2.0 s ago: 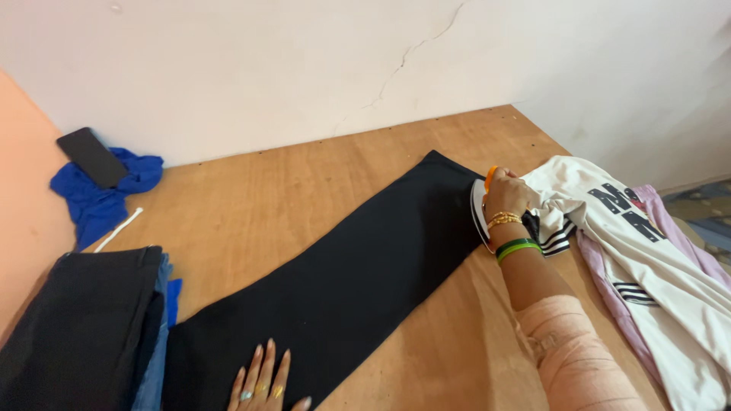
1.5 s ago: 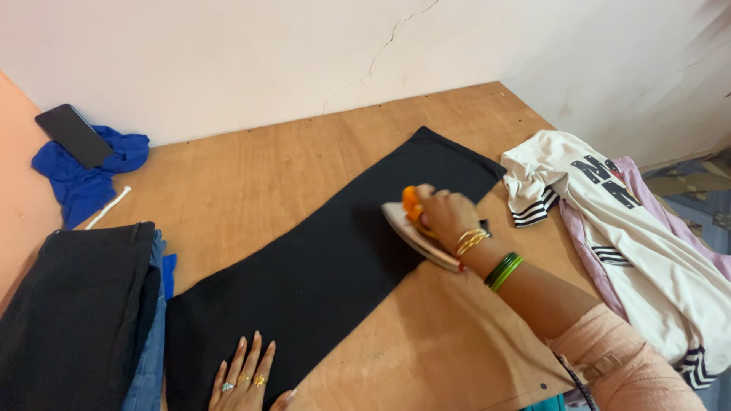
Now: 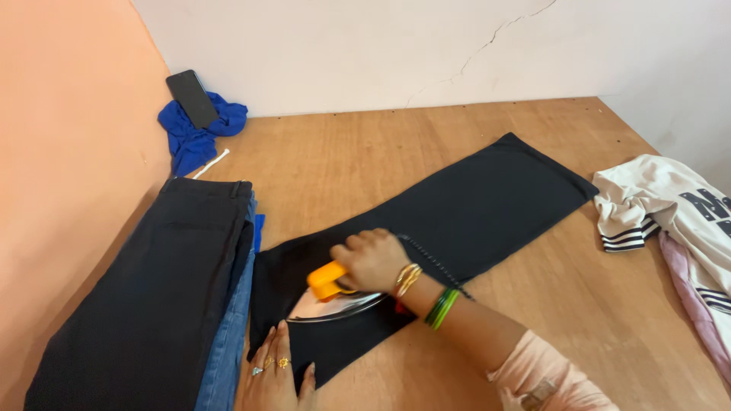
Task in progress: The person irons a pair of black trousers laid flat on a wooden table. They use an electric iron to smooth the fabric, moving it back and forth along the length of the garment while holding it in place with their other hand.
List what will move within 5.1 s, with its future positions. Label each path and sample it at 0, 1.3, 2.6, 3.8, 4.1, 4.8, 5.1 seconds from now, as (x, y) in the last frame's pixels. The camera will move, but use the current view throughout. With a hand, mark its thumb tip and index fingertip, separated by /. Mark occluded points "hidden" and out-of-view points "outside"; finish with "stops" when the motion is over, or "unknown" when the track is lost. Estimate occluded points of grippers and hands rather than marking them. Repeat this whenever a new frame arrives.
electric iron with orange handle: (344, 289) (475, 295) (577, 320) stops
black stretch trousers: (411, 240) (411, 240) (421, 237) (422, 210) (425, 210) (417, 204) (417, 204)
left hand: (307, 372)/(280, 324) (289, 377)/(282, 336) (318, 242)/(297, 243) (365, 319)/(366, 295) (374, 282)/(367, 249) (374, 270)/(366, 236) (374, 271)/(367, 236)
right hand: (340, 270)/(346, 255) (489, 282)/(501, 266) (479, 186)/(467, 168) (587, 168)/(576, 160) (524, 219)/(513, 203) (507, 233)/(493, 207) (536, 268)/(547, 254)

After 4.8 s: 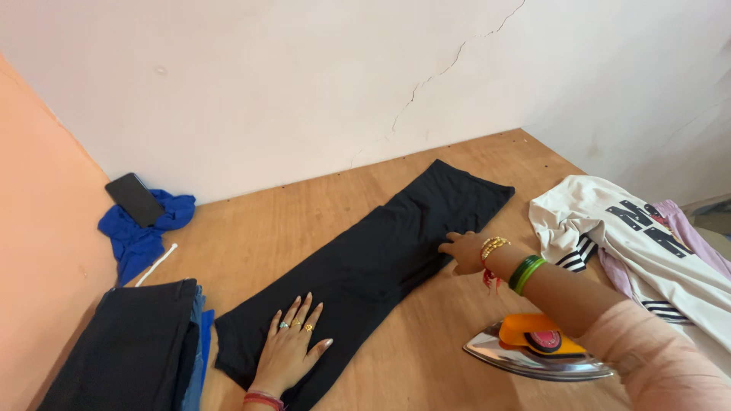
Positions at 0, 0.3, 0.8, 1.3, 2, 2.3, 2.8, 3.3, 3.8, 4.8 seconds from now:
electric iron with orange handle: (543, 347) (543, 347) (552, 353) (384, 311) (305, 306) (307, 317) (292, 317) (327, 285) (373, 249) (409, 238)
left hand: (329, 339)/(319, 304) (330, 340)/(319, 303) (329, 340)/(318, 303) (275, 318)/(269, 312) (242, 330)/(242, 307) (237, 323)/(228, 300) (258, 321)/(240, 303) (312, 320)/(291, 295) (316, 321)/(292, 296) (317, 325)/(294, 298)
right hand: (456, 274)/(440, 250) (481, 309)/(492, 291) (529, 337)/(497, 323) (360, 296)/(338, 284) (279, 295)/(272, 259) (288, 307)/(278, 272) (264, 305)/(262, 280) (313, 269)/(312, 244) (359, 235)/(366, 211) (407, 228)/(392, 206)

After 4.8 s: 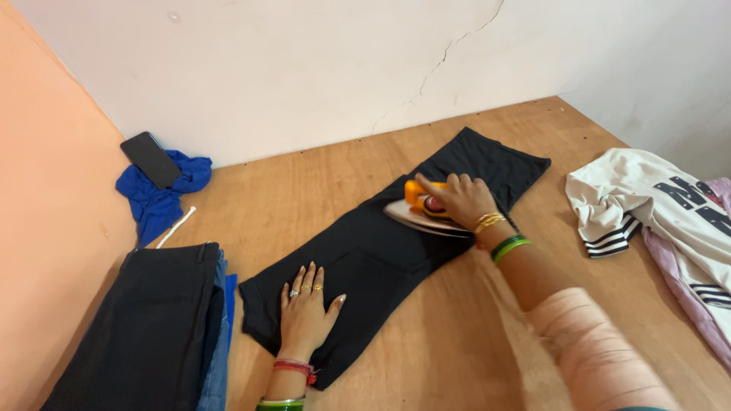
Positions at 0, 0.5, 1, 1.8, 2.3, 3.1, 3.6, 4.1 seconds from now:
electric iron with orange handle: (434, 211) (395, 215) (423, 214) (450, 204) (401, 209) (408, 229) (462, 188) (448, 194)
right hand: (436, 201)/(421, 177) (394, 202)/(381, 178) (431, 201)/(409, 179) (451, 191)/(452, 170) (394, 193)/(409, 180) (409, 211)/(417, 200) (461, 175)/(477, 163) (454, 180)/(451, 161)

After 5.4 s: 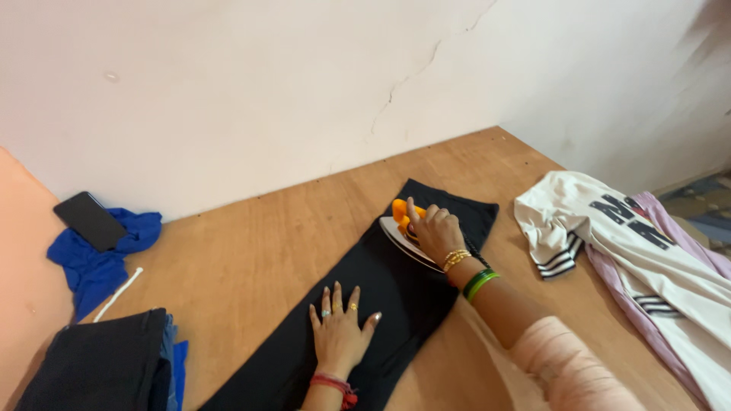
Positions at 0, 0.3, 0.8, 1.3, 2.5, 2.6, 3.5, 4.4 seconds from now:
electric iron with orange handle: (415, 236) (405, 231) (457, 216) (431, 204) (429, 247) (429, 247) (420, 227) (418, 205)
left hand: (377, 314)/(354, 287) (375, 314)/(353, 288) (374, 314)/(351, 288) (375, 311)/(352, 286) (373, 309)/(353, 282) (372, 310)/(353, 282) (355, 303)/(352, 294) (366, 304)/(355, 285)
right hand: (419, 221)/(410, 198) (402, 221)/(402, 196) (462, 204)/(457, 182) (431, 190)/(430, 171) (445, 208)/(450, 192) (428, 208)/(425, 194) (428, 211)/(409, 188) (424, 188)/(416, 173)

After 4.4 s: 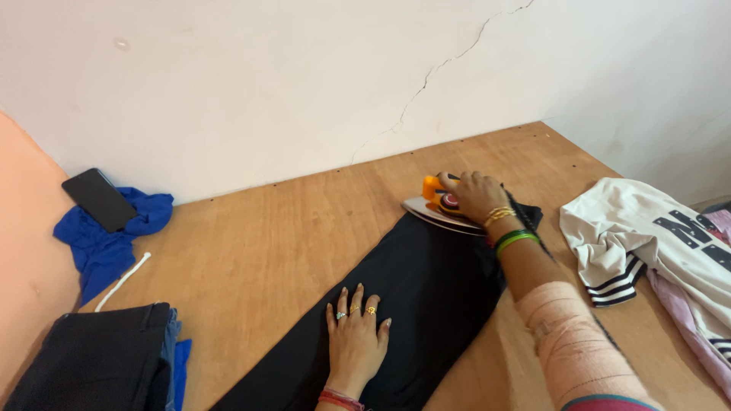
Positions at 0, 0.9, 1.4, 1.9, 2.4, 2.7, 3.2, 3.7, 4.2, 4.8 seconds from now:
electric iron with orange handle: (450, 208) (503, 223) (478, 234) (452, 205) (466, 259) (462, 216) (440, 312) (386, 354) (367, 307) outside
left hand: (387, 321)/(375, 297) (387, 322)/(376, 295) (390, 323)/(380, 292) (391, 318)/(378, 291) (392, 321)/(379, 291) (391, 319)/(378, 290) (359, 325)/(353, 300) (277, 362)/(288, 368) (314, 387)/(295, 372) (246, 391)/(236, 365)
right hand: (458, 189)/(451, 172) (502, 208)/(515, 184) (483, 213)/(473, 191) (452, 192)/(457, 170) (468, 242)/(456, 223) (461, 203)/(466, 186) (440, 302)/(440, 279) (378, 347)/(388, 323) (367, 290)/(375, 279) outside/(321, 392)

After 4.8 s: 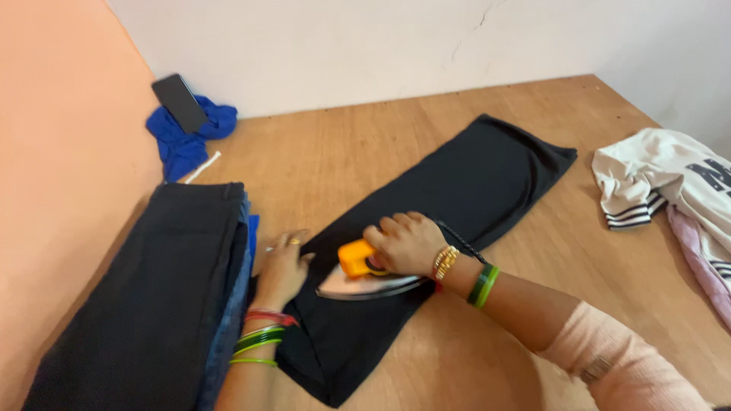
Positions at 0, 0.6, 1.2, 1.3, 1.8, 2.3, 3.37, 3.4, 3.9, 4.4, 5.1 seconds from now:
electric iron with orange handle: (372, 271) (358, 310) (344, 249) (343, 251) (352, 272) (356, 288) (401, 225) (398, 220) (398, 290) (362, 299) (309, 256)
left hand: (310, 252)/(304, 233) (297, 259)/(280, 258) (294, 252)/(281, 254) (292, 252)/(282, 253) (289, 252)/(283, 251) (287, 250)/(281, 251) (293, 251)/(283, 255) (293, 251)/(283, 255) (290, 253)/(284, 254) (281, 253)/(270, 251) (269, 244)/(264, 228)
right hand: (369, 260)/(376, 242) (354, 287)/(356, 261) (344, 240)/(343, 218) (345, 238)/(344, 215) (363, 243)/(357, 225) (363, 250)/(360, 232) (408, 213)/(410, 196) (403, 208)/(405, 192) (399, 267)/(400, 251) (360, 279)/(362, 263) (310, 243)/(311, 228)

